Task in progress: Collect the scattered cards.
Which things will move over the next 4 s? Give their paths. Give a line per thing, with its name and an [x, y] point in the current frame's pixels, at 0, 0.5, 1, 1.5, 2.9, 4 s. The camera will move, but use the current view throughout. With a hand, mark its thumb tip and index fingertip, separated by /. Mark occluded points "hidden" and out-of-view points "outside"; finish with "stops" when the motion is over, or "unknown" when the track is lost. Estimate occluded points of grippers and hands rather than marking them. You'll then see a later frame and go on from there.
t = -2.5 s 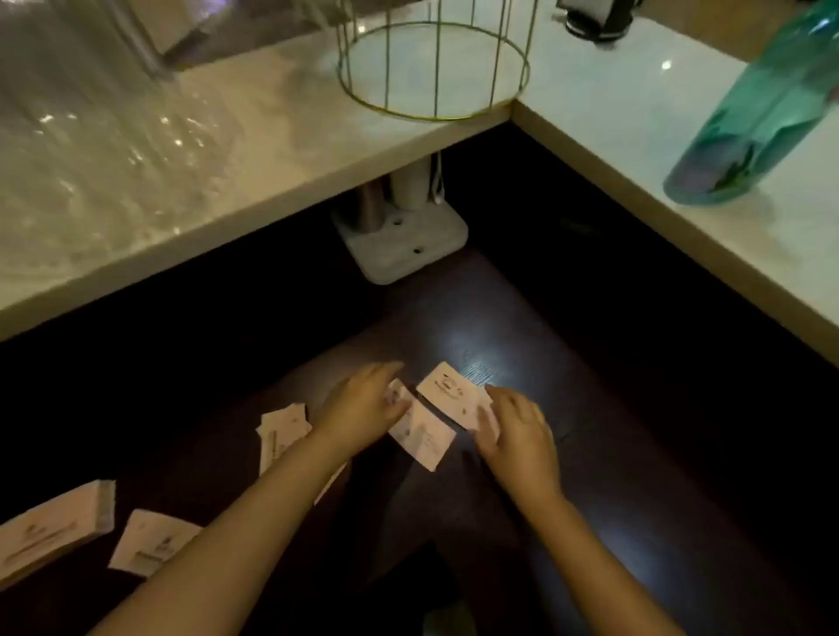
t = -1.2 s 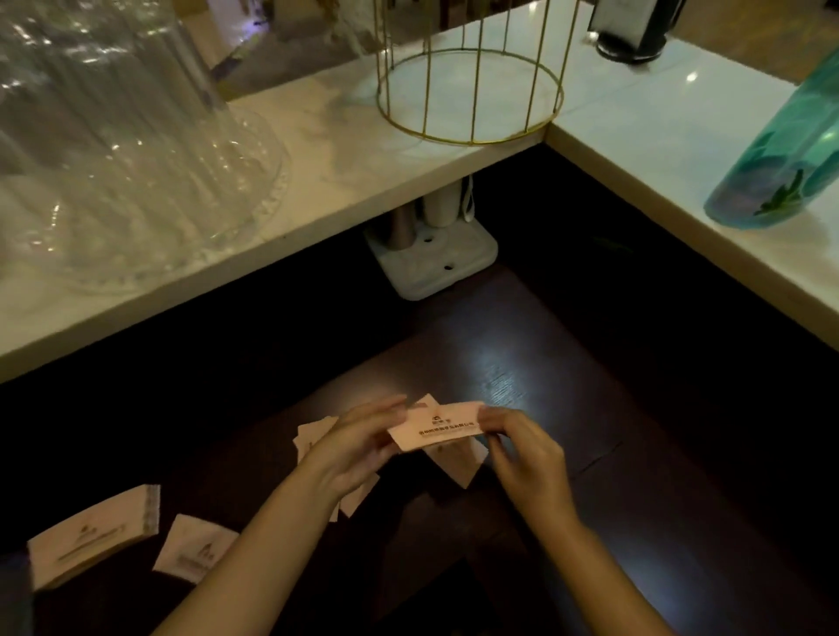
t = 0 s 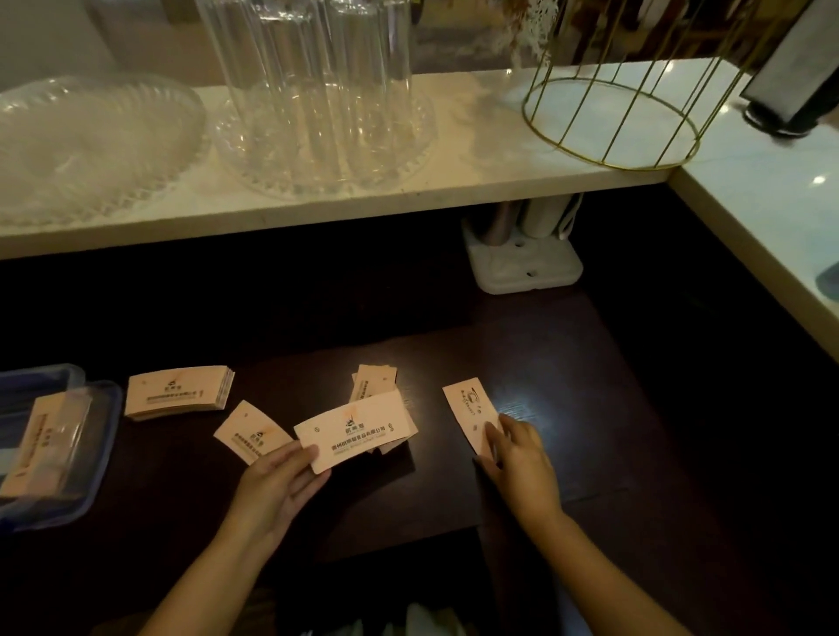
pale orange printed card: [357, 430] [354, 429] [323, 447] [335, 458] [255, 450] [223, 455]
pale orange printed card: [472, 413] [466, 408] [419, 425] [351, 492] [279, 476] hidden
pale orange printed card: [372, 384] [372, 384] [372, 384] [372, 384] [354, 397] [243, 478]
pale orange printed card: [392, 445] [392, 445] [392, 445] [392, 445] [392, 445] [373, 411]
left hand: [317, 450]/[316, 440] [316, 452]/[317, 437] [296, 464]/[295, 450] [304, 505]/[306, 485] [232, 499]/[235, 481] [201, 512]/[200, 492]
right hand: [480, 458]/[492, 424] [499, 445]/[485, 414] [445, 441]/[447, 430] [377, 467]/[379, 450] [383, 431]/[392, 376] [369, 428]/[399, 399]

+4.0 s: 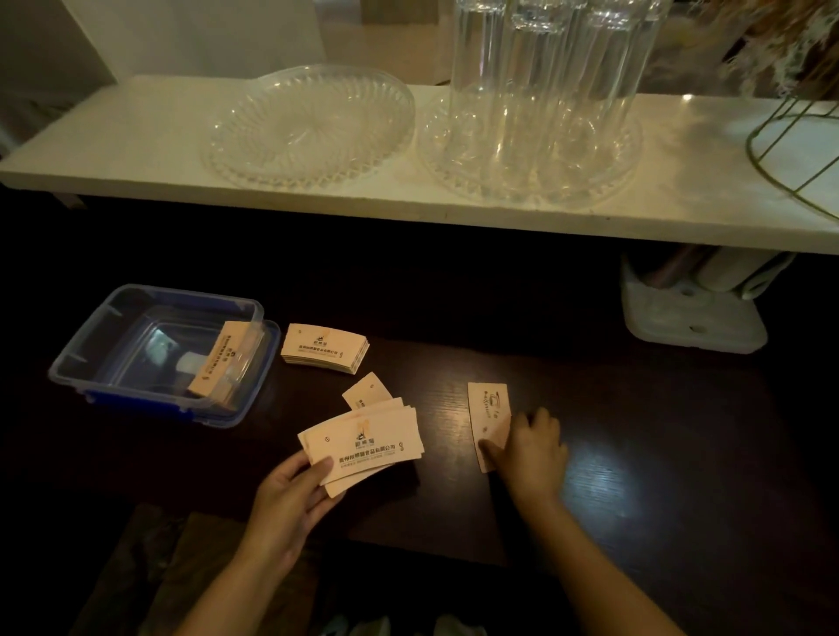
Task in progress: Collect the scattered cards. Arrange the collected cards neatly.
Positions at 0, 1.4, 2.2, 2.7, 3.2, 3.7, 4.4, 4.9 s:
pale orange printed card: [357, 418] [277, 435] hidden hidden hidden hidden hidden hidden
pale orange printed card: [489, 422] [308, 460] hidden hidden hidden hidden hidden hidden
pale orange printed card: [368, 393] [376, 413] [369, 477] [367, 471] [352, 444] [345, 435] [335, 362] [341, 362]
stack of pale orange cards: [324, 348] [324, 348] [324, 348] [324, 348] [324, 348] [324, 348] [324, 348] [335, 334]
left hand: [331, 461]/[331, 444] [265, 488]/[259, 466] [305, 472]/[301, 441] [329, 460]/[334, 428] [315, 417]/[323, 409] [323, 438]/[316, 397] [301, 353]/[299, 338] [310, 353]/[298, 330]
right hand: [481, 437]/[517, 419] [394, 431]/[418, 390] [394, 470]/[395, 410] [390, 466]/[390, 391] [372, 457]/[371, 411] [364, 446]/[379, 404] [343, 366]/[363, 352] [349, 363]/[364, 349]

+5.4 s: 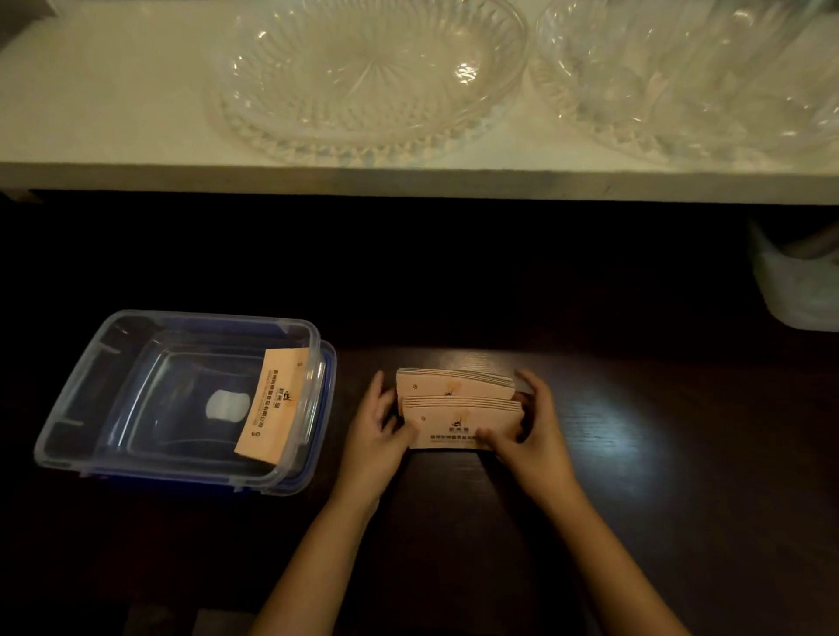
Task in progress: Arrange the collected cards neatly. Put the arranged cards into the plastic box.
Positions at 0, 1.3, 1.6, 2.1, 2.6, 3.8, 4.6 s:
stack of pale orange cards: [455, 386] [503, 450] [501, 451] [447, 427] [287, 495] [243, 396] [243, 403]
left hand: [417, 423]/[385, 370] [469, 450]/[461, 404] [488, 485]/[476, 414] [432, 455]/[417, 415] [247, 510]/[244, 465] [223, 393]/[225, 372] [215, 389]/[230, 380]
right hand: [476, 433]/[509, 367] [529, 480]/[562, 418] [533, 481]/[547, 423] [461, 471]/[478, 447] [277, 505]/[293, 442] [261, 441]/[274, 404] [261, 441]/[275, 409]

